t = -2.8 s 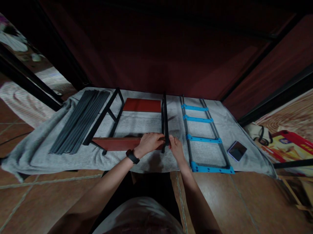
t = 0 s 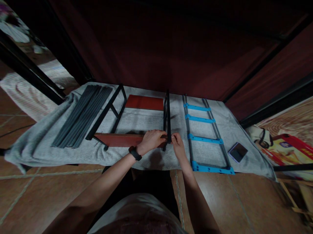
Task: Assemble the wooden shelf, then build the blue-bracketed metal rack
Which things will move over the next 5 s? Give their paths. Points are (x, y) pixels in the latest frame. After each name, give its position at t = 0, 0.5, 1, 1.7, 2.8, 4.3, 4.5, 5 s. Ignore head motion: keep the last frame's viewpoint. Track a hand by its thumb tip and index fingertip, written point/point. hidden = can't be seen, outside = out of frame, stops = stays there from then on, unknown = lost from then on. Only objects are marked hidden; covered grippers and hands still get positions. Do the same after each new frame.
wooden shelf with black metal frame: (136, 120) (136, 121) (136, 121) (135, 120) (133, 121) (135, 126) (129, 126) (120, 128)
left hand: (164, 139)/(167, 137) (164, 140)/(166, 137) (164, 139)/(166, 137) (164, 140)/(166, 138) (157, 141)/(158, 138) (100, 151)/(103, 140) (95, 150)/(100, 142) (100, 148)/(107, 146)

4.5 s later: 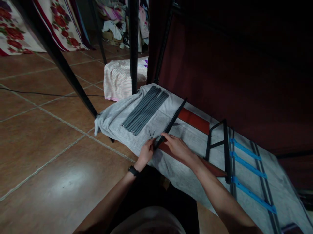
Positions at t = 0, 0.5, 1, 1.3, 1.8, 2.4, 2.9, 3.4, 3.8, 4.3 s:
left hand: (152, 145)/(157, 139) (154, 144)/(158, 145) (155, 145)/(157, 145) (157, 146)/(157, 144) (158, 145)/(159, 142) (156, 146)/(160, 144) stops

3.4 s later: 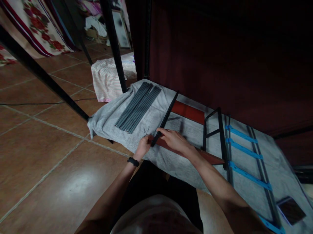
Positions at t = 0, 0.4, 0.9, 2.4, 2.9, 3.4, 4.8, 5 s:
left hand: (151, 142)/(154, 140) (151, 142)/(154, 141) (151, 142)/(154, 140) (152, 142)/(154, 143) (152, 142)/(154, 145) (151, 144)/(155, 144) (145, 136)/(147, 136) (144, 136)/(146, 135)

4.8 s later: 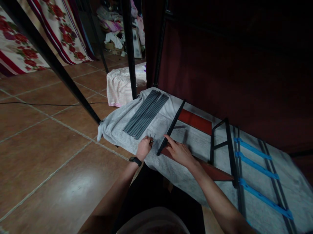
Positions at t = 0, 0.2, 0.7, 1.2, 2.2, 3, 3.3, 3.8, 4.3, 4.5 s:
small black screw: hidden (151, 139) (157, 139) (160, 139) (163, 140) stops
left hand: (151, 143)/(153, 142) (151, 142)/(153, 141) (158, 137)/(156, 135) (161, 139)/(160, 138) (165, 141)/(164, 139) (165, 140)/(164, 138) (166, 141)/(165, 139) (164, 141)/(166, 140) (163, 142)/(168, 141) (162, 143)/(168, 140)
right hand: (168, 147)/(165, 135) (168, 147)/(165, 135) (168, 147)/(166, 135) (168, 147)/(168, 138) (168, 147)/(166, 143) stops

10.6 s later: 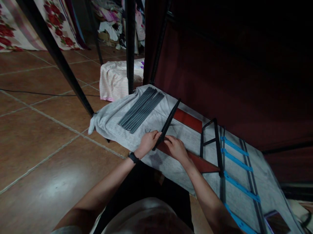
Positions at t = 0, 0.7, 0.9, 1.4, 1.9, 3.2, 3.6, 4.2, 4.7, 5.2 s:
left hand: (161, 133)/(158, 140) (162, 131)/(158, 140) (161, 131)/(159, 138) (162, 139)/(163, 133) (159, 135)/(163, 135) (161, 132)/(159, 139) stops

